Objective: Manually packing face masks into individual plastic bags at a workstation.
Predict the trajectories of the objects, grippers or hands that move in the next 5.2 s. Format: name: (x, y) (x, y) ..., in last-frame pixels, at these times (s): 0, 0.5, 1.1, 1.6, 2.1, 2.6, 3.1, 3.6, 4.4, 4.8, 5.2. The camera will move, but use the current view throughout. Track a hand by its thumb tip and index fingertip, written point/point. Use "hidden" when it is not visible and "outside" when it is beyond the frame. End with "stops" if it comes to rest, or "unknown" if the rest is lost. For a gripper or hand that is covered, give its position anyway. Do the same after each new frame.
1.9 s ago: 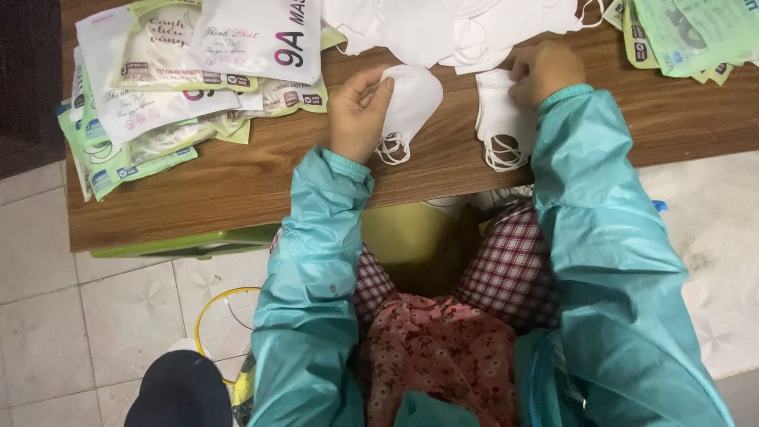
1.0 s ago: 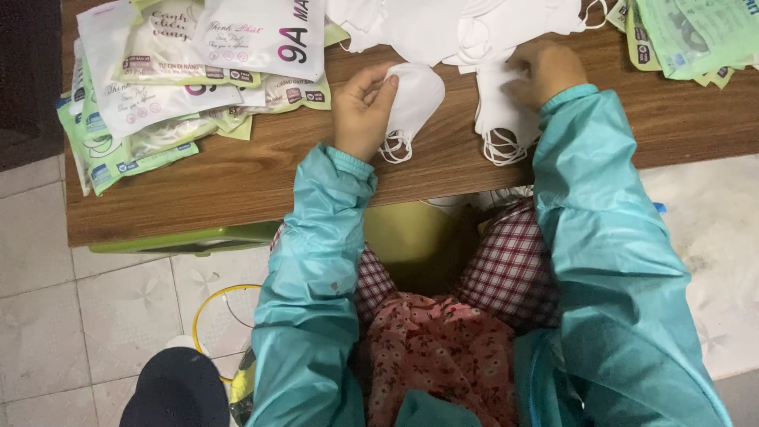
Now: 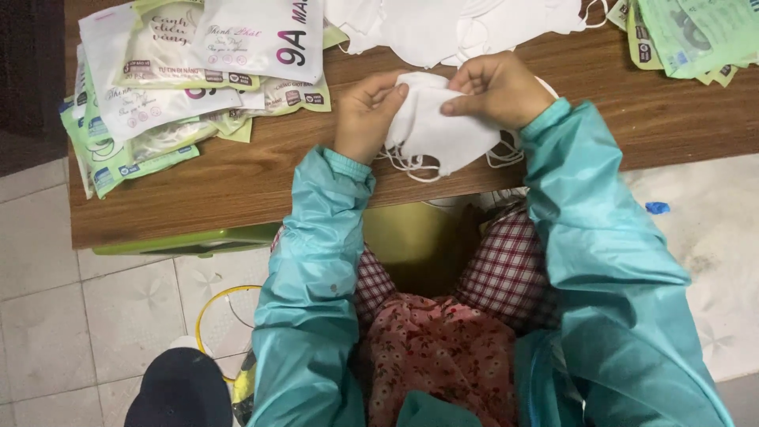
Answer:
stack of folded white masks: (406, 109) (414, 113) (427, 117) (423, 109) (417, 108) (417, 112) (424, 111) (425, 113) (417, 112) (410, 116) (425, 121)
folded white mask: (451, 128) (440, 119) (435, 114) hidden hidden hidden hidden hidden hidden hidden hidden
folded white mask: hidden hidden hidden (501, 104) (499, 103) (448, 121) hidden hidden hidden hidden hidden
folded white mask: hidden hidden hidden hidden hidden hidden (500, 98) (501, 99) (502, 99) (455, 121) (444, 120)
left hand: (407, 91)/(408, 74) (417, 94)/(416, 76) (415, 99)/(394, 48) (400, 92)/(409, 83) (400, 88)/(404, 78) (421, 95)/(421, 91) (403, 84)/(405, 85) (405, 86)/(405, 91) (400, 85)/(400, 85) (405, 91)/(413, 98) (408, 92)/(420, 95)
right hand: (442, 113)/(449, 95) (431, 99)/(440, 86) (430, 90)/(435, 82) (504, 93)/(511, 69) (506, 80)/(510, 75) (444, 105)/(453, 84) (496, 79)/(504, 61) (505, 97)/(515, 74) (508, 71)/(515, 65) (456, 100)/(460, 84) (437, 101)/(443, 86)

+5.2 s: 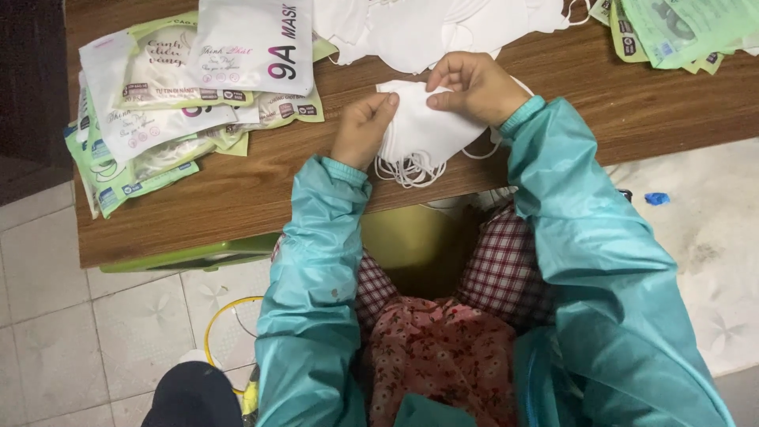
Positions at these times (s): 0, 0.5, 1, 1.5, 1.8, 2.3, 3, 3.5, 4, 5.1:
stack of folded white masks: (415, 126) (418, 121) (417, 119) (400, 121) (409, 123) (385, 100) (255, 42) (292, 63) (353, 97) (331, 87)
folded white mask: hidden (489, 114) (491, 111) (463, 118) (437, 127) (391, 96) hidden hidden hidden hidden
small bunch of white masks: hidden hidden hidden hidden hidden hidden outside (418, 44) (447, 82) (444, 69)
left hand: (396, 98)/(408, 101) (391, 95)/(399, 105) (389, 94)/(397, 104) (388, 97)/(395, 109) (396, 102)/(403, 99) (353, 83)/(353, 79) (206, 62)/(216, 60) (239, 70)/(252, 72) (304, 90)/(313, 93) (312, 77)/(314, 71)
right hand: (425, 105)/(429, 91) (464, 74)/(465, 67) (499, 93)/(502, 85) (466, 83)/(466, 78) (432, 99)/(432, 91) (430, 72)/(433, 69) outside (436, 42)/(432, 30) (464, 87)/(473, 58) (414, 116)/(410, 92)

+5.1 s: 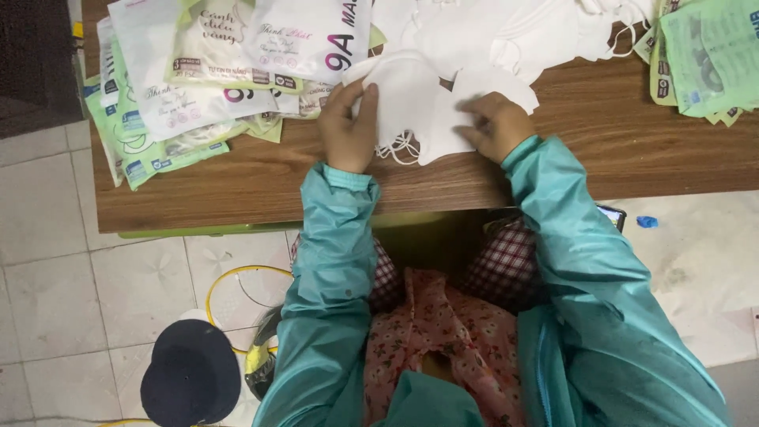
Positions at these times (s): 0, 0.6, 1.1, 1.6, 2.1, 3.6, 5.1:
stack of folded white masks: (389, 101) (398, 96) (422, 132) (435, 152) (413, 121) (428, 133) (421, 115)
small bunch of white masks: (489, 95) (489, 95) (489, 95) (489, 95) (487, 109) (488, 112) (494, 119)
folded white mask: (429, 121) (406, 98) hidden hidden hidden hidden hidden
folded white mask: hidden (461, 96) (452, 156) (451, 157) hidden hidden hidden
left hand: (372, 90)/(374, 83) (375, 92)/(377, 80) (419, 112)/(420, 106) (426, 124)/(434, 124) (393, 104)/(394, 105) (419, 111)/(414, 105) (393, 103)/(394, 92)
right hand: (456, 131)/(456, 107) (488, 117)/(471, 94) (457, 126)/(455, 117) (448, 134)/(450, 124) (495, 111)/(511, 91) (470, 112)/(472, 104) (513, 117)/(527, 86)

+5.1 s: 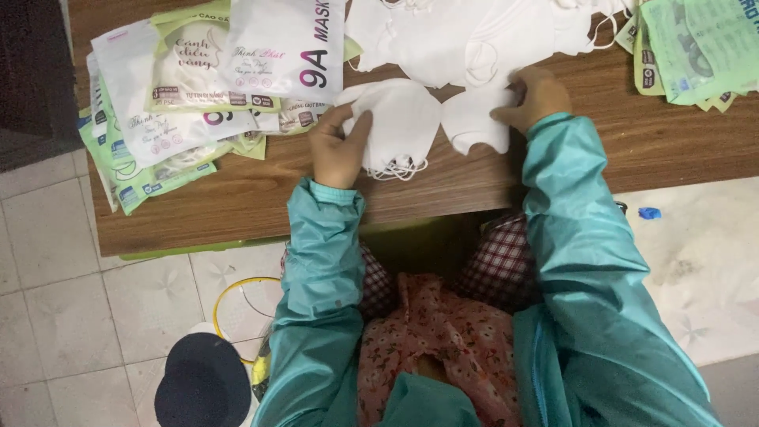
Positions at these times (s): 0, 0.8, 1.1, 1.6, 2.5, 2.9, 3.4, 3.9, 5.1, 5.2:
stack of folded white masks: (396, 123) (420, 146) (425, 146) (428, 142) (410, 144) (408, 136) (419, 140) (405, 144) (337, 154) (371, 155)
small bunch of white masks: (478, 119) (429, 142) (429, 142) hidden hidden hidden hidden hidden hidden hidden
large bunch of white masks: hidden hidden hidden hidden outside outside (544, 3) (543, 93) (536, 74) (536, 74)
folded white mask: hidden hidden hidden hidden hidden hidden hidden hidden (497, 23) (515, 21)
left hand: (367, 114)/(367, 103) (404, 124)/(404, 117) (405, 125)/(405, 117) (408, 121)/(408, 116) (399, 134)/(406, 114) (403, 129)/(405, 108) (405, 130)/(405, 113) (379, 130)/(374, 119) (295, 150)/(288, 143) (326, 144)/(321, 136)
right hand: (497, 115)/(509, 83) (433, 135)/(430, 106) (434, 129)/(440, 103) (444, 112)/(451, 112) outside outside (559, 28)/outside (548, 105)/(593, 51) outside (578, 8)/outside

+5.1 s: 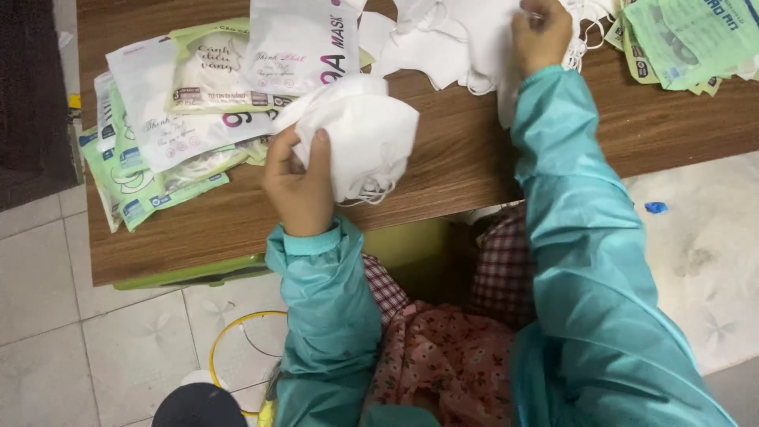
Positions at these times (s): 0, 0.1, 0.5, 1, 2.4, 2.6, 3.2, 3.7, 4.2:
stack of folded white masks: (359, 138) (392, 138) (461, 147) (447, 134) (447, 135) (452, 126) (460, 137) (459, 136) (457, 130)
folded white mask: (489, 30) (505, 26) (484, 28) (466, 27) stops
folded white mask: hidden hidden hidden (522, 79) (469, 96) (457, 116) hidden hidden hidden
left hand: (319, 134)/(312, 129) (348, 128)/(343, 122) (421, 129)/(418, 119) (425, 125)/(422, 108) (442, 115)/(430, 113) (432, 113)/(429, 112) (436, 121)/(441, 129) (438, 122)/(442, 125) (430, 118)/(424, 107)
right hand: (520, 11)/(522, 3) (553, 19)/(547, 3) (504, 18)/outside (532, 78)/(550, 45) (499, 85)/(517, 90) (483, 106)/(486, 106) (514, 87)/(527, 56) (517, 86)/(517, 40) (543, 69)/(540, 54)

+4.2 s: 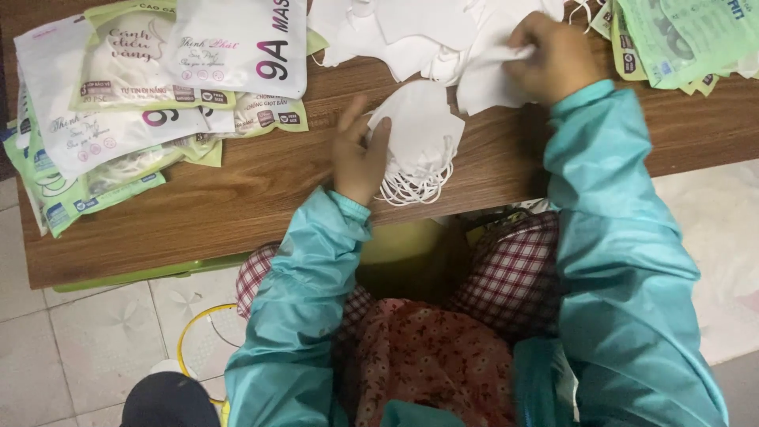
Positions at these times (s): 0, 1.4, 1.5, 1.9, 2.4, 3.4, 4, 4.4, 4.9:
folded white mask: (493, 77) (425, 114) (423, 119) hidden hidden hidden hidden hidden hidden
folded white mask: hidden hidden hidden (491, 67) (491, 69) (445, 82) (427, 123) (421, 128) hidden
folded white mask: hidden hidden hidden hidden hidden hidden hidden (501, 55) (487, 71)
left hand: (384, 122)/(380, 107) (391, 120)/(402, 111) (389, 121)/(398, 108) (373, 118)/(351, 82) (381, 125)/(388, 110) (394, 117)/(386, 101) (390, 120)/(393, 120) (389, 124)/(363, 75) (379, 120)/(387, 108)
right hand: (518, 63)/(515, 47) (434, 111)/(449, 58) (433, 117)/(435, 76) (500, 50)/(505, 26) (506, 57)/(507, 47) (486, 69)/(500, 46) (446, 100)/(452, 100) (441, 113)/(444, 109) (495, 64)/(498, 55)

